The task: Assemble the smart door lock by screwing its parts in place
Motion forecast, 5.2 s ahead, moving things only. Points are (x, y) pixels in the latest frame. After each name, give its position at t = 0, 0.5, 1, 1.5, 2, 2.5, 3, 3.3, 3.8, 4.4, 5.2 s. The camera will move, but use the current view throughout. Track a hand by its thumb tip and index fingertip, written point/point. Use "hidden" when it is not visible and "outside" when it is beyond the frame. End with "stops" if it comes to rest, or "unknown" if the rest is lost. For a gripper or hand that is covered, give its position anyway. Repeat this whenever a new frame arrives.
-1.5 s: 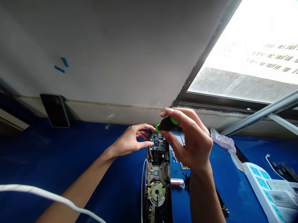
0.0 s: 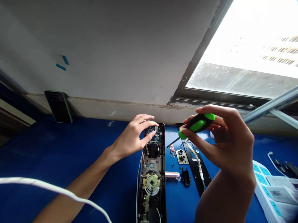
green and black screwdriver: (193, 127) (188, 133) (180, 134) (200, 128) (201, 119) (197, 119) (201, 119) (198, 115) (199, 118) (186, 123) (181, 125)
small black screw: hidden hidden (176, 160) (176, 168) (160, 142) (158, 139) (160, 140) (159, 138) (162, 137) (164, 140) hidden
left hand: (154, 132)/(158, 126) (174, 153)/(175, 150) (172, 153)/(174, 151) (154, 137)/(163, 136) (158, 145)/(160, 144) (159, 144)/(154, 146) (162, 144)/(158, 145) (161, 141)/(158, 142) (157, 135)/(158, 128) (153, 139)/(159, 126) (150, 132)/(158, 123)
right hand: (184, 134)/(196, 111) (184, 137)/(186, 126) (176, 137)/(178, 127) (193, 120)/(203, 107) (192, 112)/(216, 103) (191, 111)/(212, 103) (196, 109)/(216, 103) (190, 111)/(211, 96) (185, 126)/(217, 98) (178, 133)/(196, 105) (174, 132)/(187, 107)

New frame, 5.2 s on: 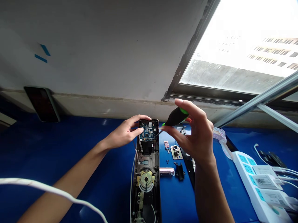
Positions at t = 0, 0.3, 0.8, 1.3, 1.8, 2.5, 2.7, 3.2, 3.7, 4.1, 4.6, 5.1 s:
green and black screwdriver: (173, 120) (175, 125) (175, 127) (171, 127) (172, 130) (170, 129) (174, 134) (173, 133) (168, 133) (171, 132) (200, 131) (180, 130)
left hand: (143, 129)/(151, 120) (144, 129)/(152, 121) (144, 132)/(153, 124) (144, 136)/(153, 127) (145, 136)/(152, 128) (146, 138)/(152, 129) (146, 138)/(153, 129) (146, 137)/(153, 129) (146, 137)/(153, 129) (146, 138)/(153, 130) (150, 138)/(155, 131) (163, 151)/(166, 147)
right hand: (167, 128)/(178, 100) (173, 130)/(184, 111) (184, 129)/(183, 112) (181, 127)/(181, 111) (171, 133)/(180, 117) (182, 127)/(180, 110) (178, 132)/(180, 120) (186, 132)/(180, 118) (168, 141)/(173, 122) (168, 140)/(176, 121) (189, 136)/(213, 113) (176, 134)/(179, 120)

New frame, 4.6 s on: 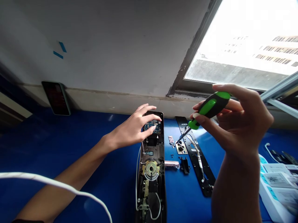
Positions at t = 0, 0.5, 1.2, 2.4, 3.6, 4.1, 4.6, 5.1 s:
green and black screwdriver: (205, 112) (185, 120) (178, 119) (194, 106) (192, 105) (194, 108) (191, 105) (193, 91)
small black screw: hidden hidden (171, 140) (156, 131) (158, 127) (156, 131) (156, 126) (156, 112)
left hand: (155, 128)/(160, 122) (168, 141)/(171, 138) (167, 139)/(169, 138) (156, 135)/(157, 135) (154, 133)/(162, 129) (154, 137)/(161, 130) (153, 135)/(160, 127) (158, 131)/(161, 112)
right hand: (195, 121)/(218, 90) (181, 124)/(184, 111) (175, 123)/(176, 111) (189, 104)/(207, 89) (185, 103)/(205, 90) (185, 104)/(210, 96) (180, 107)/(204, 87) (181, 104)/(215, 68)

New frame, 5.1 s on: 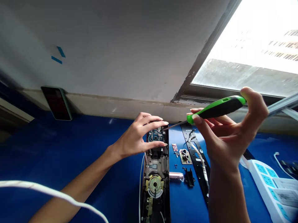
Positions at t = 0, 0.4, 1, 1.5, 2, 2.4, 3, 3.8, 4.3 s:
green and black screwdriver: (209, 112) (201, 106) (190, 111) (193, 112) (195, 117) (195, 119) (194, 115) (191, 114) (189, 118)
small black screw: (163, 130) (168, 120) hidden hidden hidden hidden hidden hidden hidden
left hand: (164, 146)/(167, 125) (161, 135)/(163, 123) stops
right hand: (191, 122)/(241, 92) (189, 119)/(223, 86) (180, 119)/(209, 90) (203, 118)/(211, 96) (192, 121)/(210, 104) (190, 121)/(207, 105) (205, 119)/(209, 97) (197, 121)/(209, 98) (184, 125)/(200, 103)

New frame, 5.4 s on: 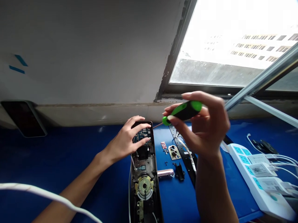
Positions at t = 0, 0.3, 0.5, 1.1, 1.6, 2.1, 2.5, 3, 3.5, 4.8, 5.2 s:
green and black screwdriver: (180, 114) (179, 133) (171, 131) (170, 130) (174, 130) (182, 122) (175, 122) (177, 122) (166, 132) (136, 133) (137, 137)
small black screw: hidden hidden hidden hidden (168, 158) (148, 156) (139, 149) (138, 149) (136, 158) hidden hidden
left hand: (147, 137)/(150, 127) (159, 151)/(164, 145) (161, 155)/(164, 151) (160, 154)/(162, 151) (159, 154)/(162, 151) (142, 159)/(147, 152) (141, 154)/(142, 150) (141, 153)/(144, 149) (141, 158)/(139, 159) (129, 135)/(134, 136) (133, 141)/(134, 143)
right hand: (170, 121)/(184, 100) (173, 138)/(176, 125) (167, 135)/(169, 124) (165, 134)/(167, 123) (168, 134)/(172, 123) (174, 122)/(189, 104) (167, 124)/(185, 106) (170, 119)/(190, 104) (162, 135)/(170, 102) (132, 140)/(129, 114) (140, 140)/(138, 123)

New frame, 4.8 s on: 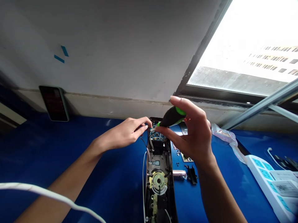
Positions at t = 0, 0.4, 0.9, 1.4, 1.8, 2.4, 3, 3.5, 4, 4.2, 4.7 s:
green and black screwdriver: (169, 119) (173, 121) (172, 120) (169, 120) (172, 121) (174, 124) (175, 120) (172, 125) (176, 122) (180, 125) (170, 116)
left hand: (148, 127)/(152, 129) (152, 133)/(151, 136) (153, 130)/(151, 134) (154, 130)/(151, 134) (155, 130)/(152, 134) (156, 126)/(152, 134) stops
right hand: (159, 128)/(173, 96) (173, 125)/(181, 104) (177, 126)/(180, 103) (181, 123)/(178, 99) (181, 125)/(180, 103) (173, 127)/(178, 108) (164, 126)/(174, 109) (167, 128)/(167, 116) (168, 127)/(166, 113) (171, 131)/(176, 105) (171, 127)/(176, 97)

